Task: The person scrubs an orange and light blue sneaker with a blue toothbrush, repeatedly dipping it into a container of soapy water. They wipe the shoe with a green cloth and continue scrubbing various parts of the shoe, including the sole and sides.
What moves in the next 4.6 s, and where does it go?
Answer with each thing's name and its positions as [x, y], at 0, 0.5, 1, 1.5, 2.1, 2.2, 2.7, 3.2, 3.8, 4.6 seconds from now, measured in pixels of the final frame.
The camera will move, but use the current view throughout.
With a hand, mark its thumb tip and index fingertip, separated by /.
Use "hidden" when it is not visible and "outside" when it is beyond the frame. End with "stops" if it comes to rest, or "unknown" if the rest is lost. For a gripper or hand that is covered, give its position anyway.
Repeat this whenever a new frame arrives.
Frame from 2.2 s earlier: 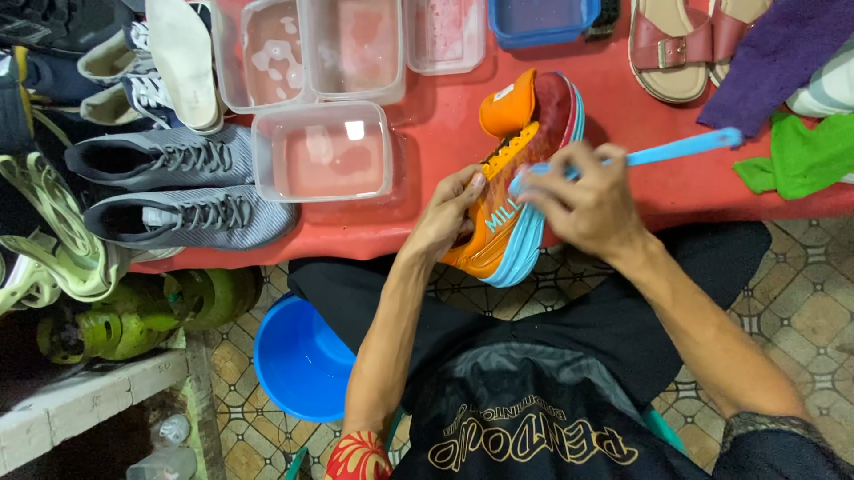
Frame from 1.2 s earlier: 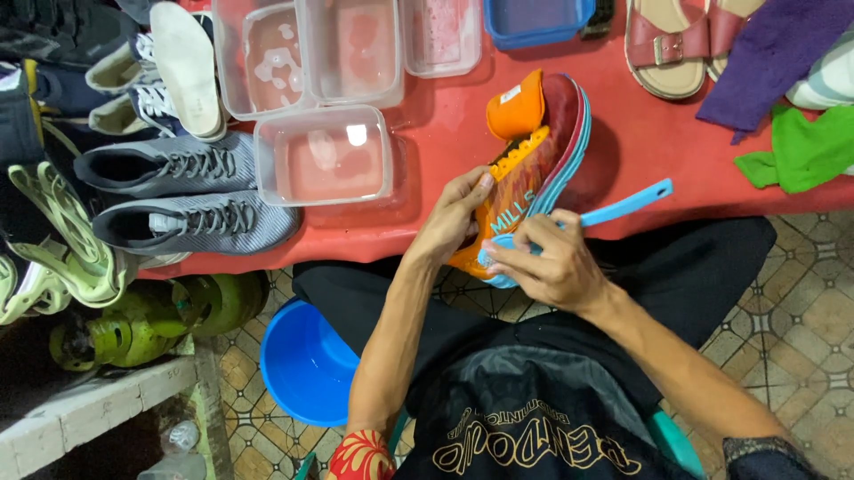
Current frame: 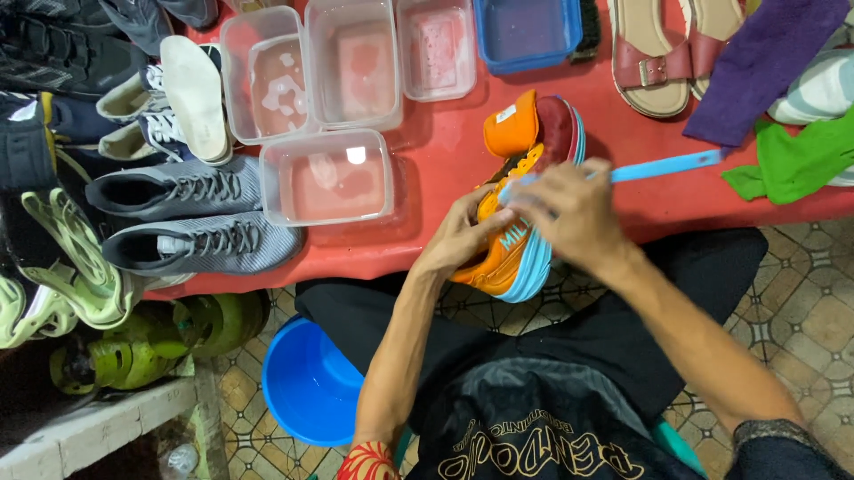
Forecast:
orange and light blue sneaker: [518, 220] [502, 216] [511, 213] [532, 220] [532, 216] [529, 213] [531, 207] [531, 205] [526, 214] [515, 212]
blue long-handled brush: [614, 175] [433, 19] [460, 28] [640, 167] [685, 161] [634, 185] [611, 192] [608, 187] [669, 150] [643, 131]
left hand: [512, 221]/[515, 204] [491, 202]/[498, 183] [503, 188]/[512, 159] [524, 200]/[548, 155] [521, 181]/[539, 162] [520, 180]/[537, 165] [522, 177]/[539, 161] [521, 176]/[540, 165] [518, 174]/[536, 164] [518, 187]/[524, 153]
right hand: [502, 205]/[515, 197] [357, 83]/[364, 69] [371, 95]/[384, 85] [534, 206]/[543, 194] [570, 170]/[580, 153] [522, 217]/[533, 211] [513, 233]/[520, 229] [515, 237]/[514, 230] [532, 193]/[558, 192] [538, 179]/[542, 172]

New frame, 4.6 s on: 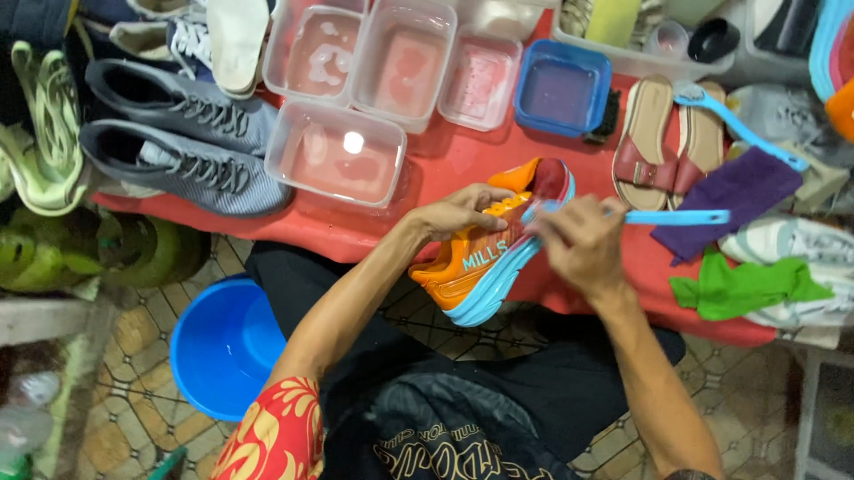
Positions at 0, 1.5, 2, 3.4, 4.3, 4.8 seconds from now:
orange and light blue sneaker: [494, 247] [498, 260] [511, 245] [509, 256] [516, 263] [521, 266]
blue long-handled brush: [627, 216] [595, 253] [694, 219] [661, 268] [628, 316] [627, 323]
left hand: [505, 225]/[518, 199] [528, 224]/[547, 225] [534, 212]/[520, 225] [542, 254]/[541, 240] [570, 247]/[567, 196] [572, 273]/[555, 266]
right hand: [529, 224]/[535, 219] [496, 265]/[505, 257] [622, 162]/[635, 167] [568, 253]/[576, 241] [573, 266]/[588, 259] [589, 271]/[604, 258]

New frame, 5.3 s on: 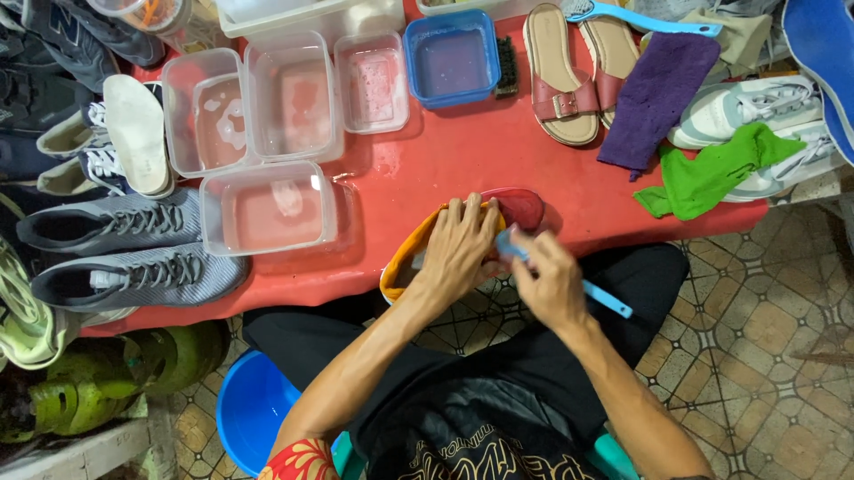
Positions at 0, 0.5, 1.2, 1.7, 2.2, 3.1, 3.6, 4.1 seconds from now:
orange and light blue sneaker: [463, 245] [461, 243] [455, 240] [437, 257] [443, 254] [462, 238] stops
blue long-handled brush: [567, 279] [563, 267] [583, 242] [354, 85] [420, 119] [560, 272] [568, 270] [586, 253]
left hand: [491, 268]/[493, 202] [476, 269]/[474, 219] [478, 267]/[472, 221] [485, 260]/[480, 244] [493, 260]/[469, 216] [485, 267]/[473, 225] stops
right hand: [512, 258]/[511, 236] [496, 258]/[491, 238] [530, 219]/[533, 219] [288, 125]/[284, 112] [343, 150]/[336, 124] [494, 256]/[496, 239] [510, 243]/[513, 248] [527, 208]/[539, 187]

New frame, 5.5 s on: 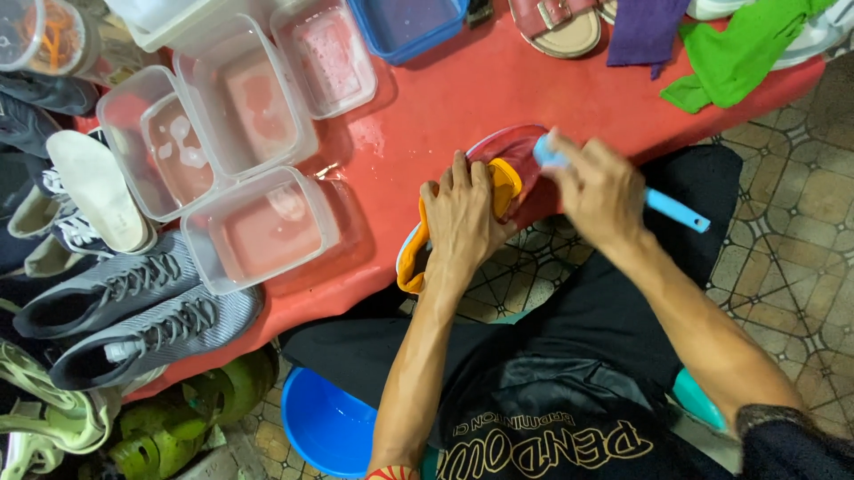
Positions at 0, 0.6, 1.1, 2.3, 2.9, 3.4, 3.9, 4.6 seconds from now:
orange and light blue sneaker: [475, 207] [465, 214] [443, 242] [469, 208] stops
blue long-handled brush: [627, 188] [561, 130] [297, 51] [631, 170] [618, 177] [644, 186] [636, 186] [649, 117]
left hand: [510, 226]/[480, 177] [510, 231]/[475, 177] [505, 221]/[491, 198] [519, 227]/[481, 177] [517, 226]/[481, 173] [519, 224]/[482, 172] [515, 224]/[489, 184] [517, 225]/[479, 171]
right hand: [551, 170]/[548, 142] [467, 119]/[470, 89] [268, 108]/[268, 102] [542, 158]/[541, 136] [525, 175]/[527, 153] [559, 157]/[561, 133] [555, 166]/[554, 135] [559, 74]/[569, 41]

